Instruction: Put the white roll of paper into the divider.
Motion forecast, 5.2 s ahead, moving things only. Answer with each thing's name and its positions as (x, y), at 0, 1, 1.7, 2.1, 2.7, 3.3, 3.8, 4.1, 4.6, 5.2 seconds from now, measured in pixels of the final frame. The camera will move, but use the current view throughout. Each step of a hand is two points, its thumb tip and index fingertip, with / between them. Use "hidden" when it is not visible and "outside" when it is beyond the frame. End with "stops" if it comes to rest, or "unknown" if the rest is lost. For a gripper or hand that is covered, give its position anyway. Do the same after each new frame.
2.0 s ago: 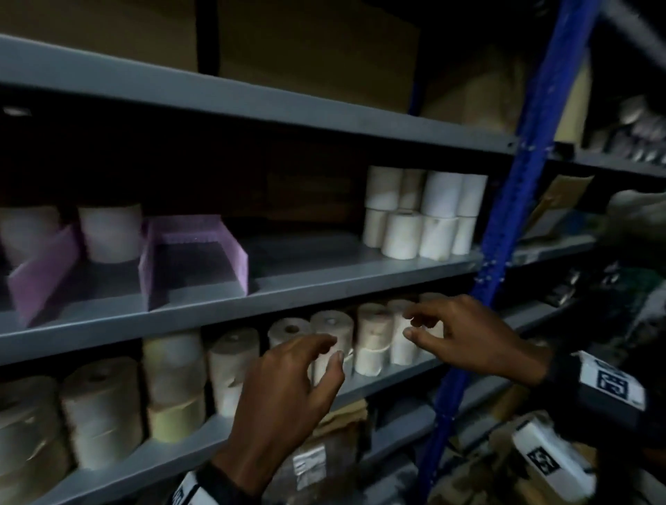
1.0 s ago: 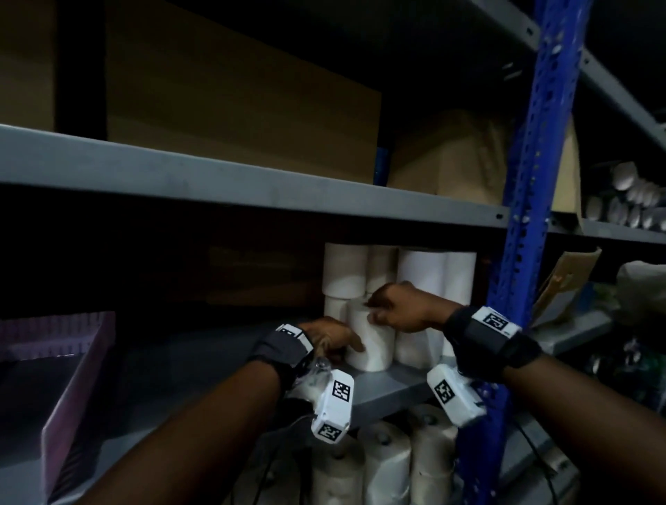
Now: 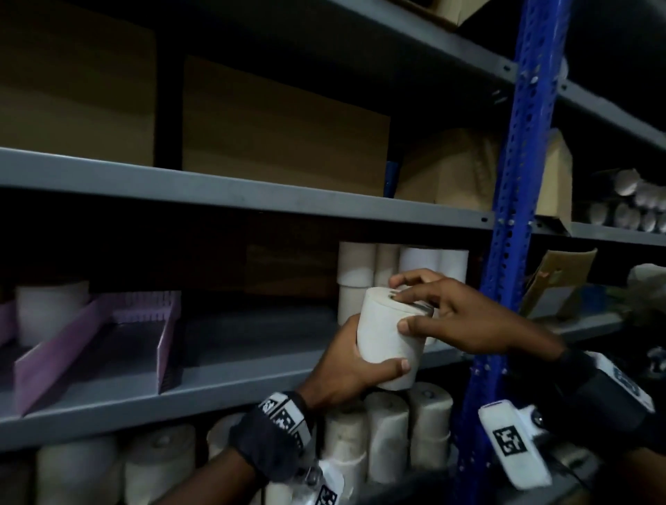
white paper roll: (390, 338) outside (73, 376) (105, 350) (131, 314) (134, 307) stops
left hand: (405, 364)/(390, 319) outside outside/(80, 441) (126, 458)/(101, 395) (122, 450)/(110, 397) (142, 468)/(113, 402) (124, 474)/(109, 391) (137, 491)/(127, 409) (319, 432)/(318, 409) (350, 290)/(347, 293)
right hand: (398, 326)/(387, 305) outside (55, 372)/(72, 341) (92, 339)/(111, 331) (127, 305)/(130, 294) (131, 300)/(128, 277) (131, 307)/(138, 289) (216, 391)/(227, 358) (374, 366)/(376, 353) (376, 275)/(380, 266)

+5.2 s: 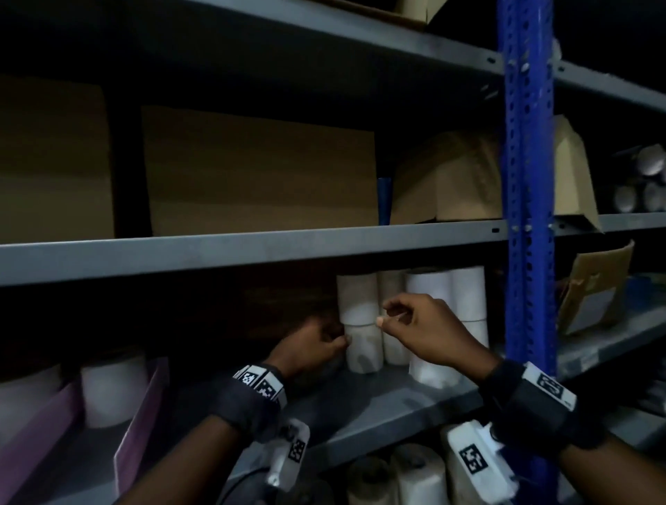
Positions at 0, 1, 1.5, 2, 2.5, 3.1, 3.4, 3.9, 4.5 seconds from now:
white paper roll: (358, 299) (359, 302) (374, 344) outside hidden hidden hidden hidden outside
left hand: (350, 337)/(348, 340) (366, 314)/(358, 292) (384, 377)/(365, 337) outside unknown
right hand: (377, 319)/(381, 305) (350, 286)/(354, 267) (369, 328)/(365, 303) unknown

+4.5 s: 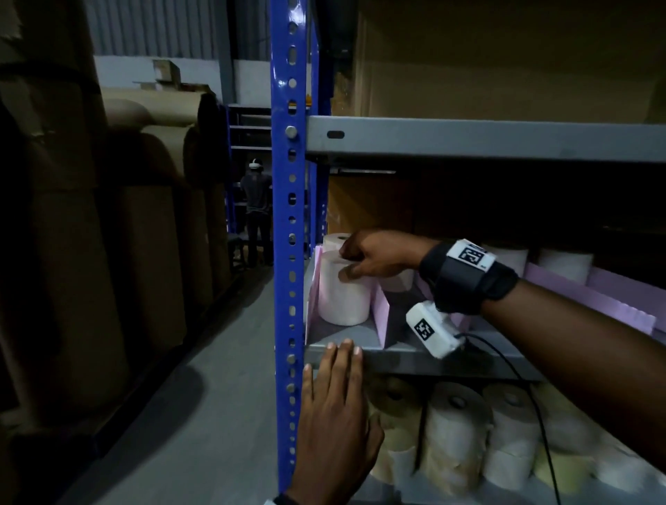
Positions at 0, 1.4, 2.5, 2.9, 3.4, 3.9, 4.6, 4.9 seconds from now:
left hand: (381, 446)/(356, 371) outside/(397, 430) outside outside outside outside outside outside
right hand: (341, 275)/(368, 273) (428, 354)/(410, 306) outside outside outside outside outside outside

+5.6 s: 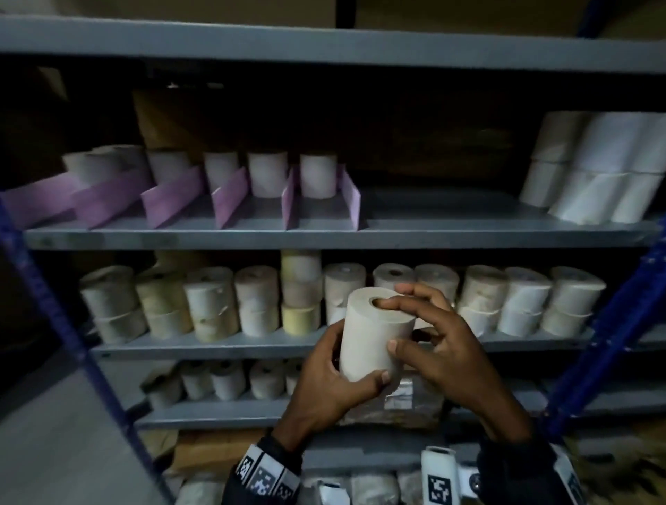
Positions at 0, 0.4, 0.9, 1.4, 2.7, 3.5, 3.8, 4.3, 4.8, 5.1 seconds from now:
off-white paper roll: (376, 339) (192, 371) (29, 318) (52, 220) (149, 181) (157, 178) stops
left hand: (386, 370)/(361, 319) (200, 410)/(194, 350) (16, 358)/(5, 304) (94, 320)/(81, 265) (150, 278)/(139, 235) (138, 277)/(127, 226) (123, 296)/(127, 245) (235, 343)/(257, 318) (515, 285)/(512, 282) (580, 217)/(570, 209)
right hand: (391, 348)/(381, 307) (186, 379)/(180, 336) (13, 321)/(13, 283) (36, 214)/(48, 184) (139, 171)/(152, 164) (107, 164)/(125, 152) (121, 222)/(145, 202) (298, 294)/(313, 278) (546, 268)/(552, 249) (606, 196)/(617, 179)

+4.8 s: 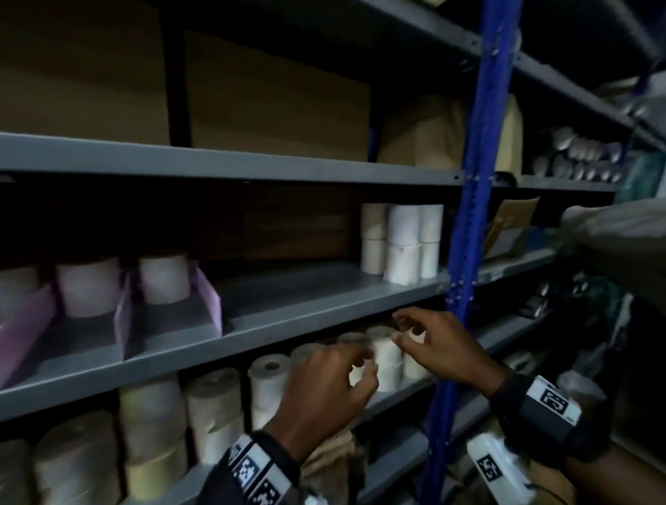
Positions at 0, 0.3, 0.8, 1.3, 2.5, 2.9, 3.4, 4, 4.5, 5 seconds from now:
bluish-white paper roll: (404, 224) (404, 224) (403, 224) (402, 225) (366, 317) (231, 383) outside outside outside outside
left hand: (377, 366)/(374, 360) (403, 289)/(395, 282) (411, 236)/(393, 230) (416, 237)/(402, 224) (384, 352)/(336, 309) (259, 427)/(201, 367) outside outside outside outside
right hand: (394, 338)/(393, 319) (413, 269)/(415, 255) (409, 215)/(412, 208) (405, 216)/(402, 207) (391, 307)/(362, 280) (255, 383)/(222, 333) outside outside outside outside

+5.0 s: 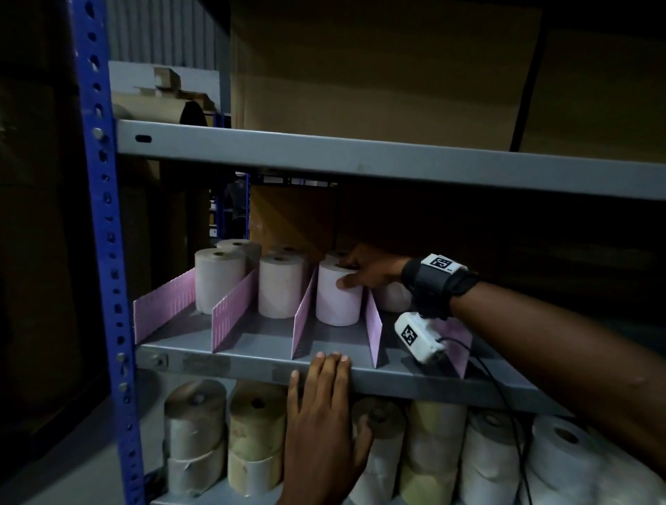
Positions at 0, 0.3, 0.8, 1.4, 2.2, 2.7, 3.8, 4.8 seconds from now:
left hand: (367, 433)/(346, 372) (367, 425)/(347, 365) (365, 423)/(344, 360) outside outside outside outside outside
right hand: (341, 284)/(344, 279) (339, 281)/(342, 274) (389, 297)/(390, 281) outside outside outside outside unknown

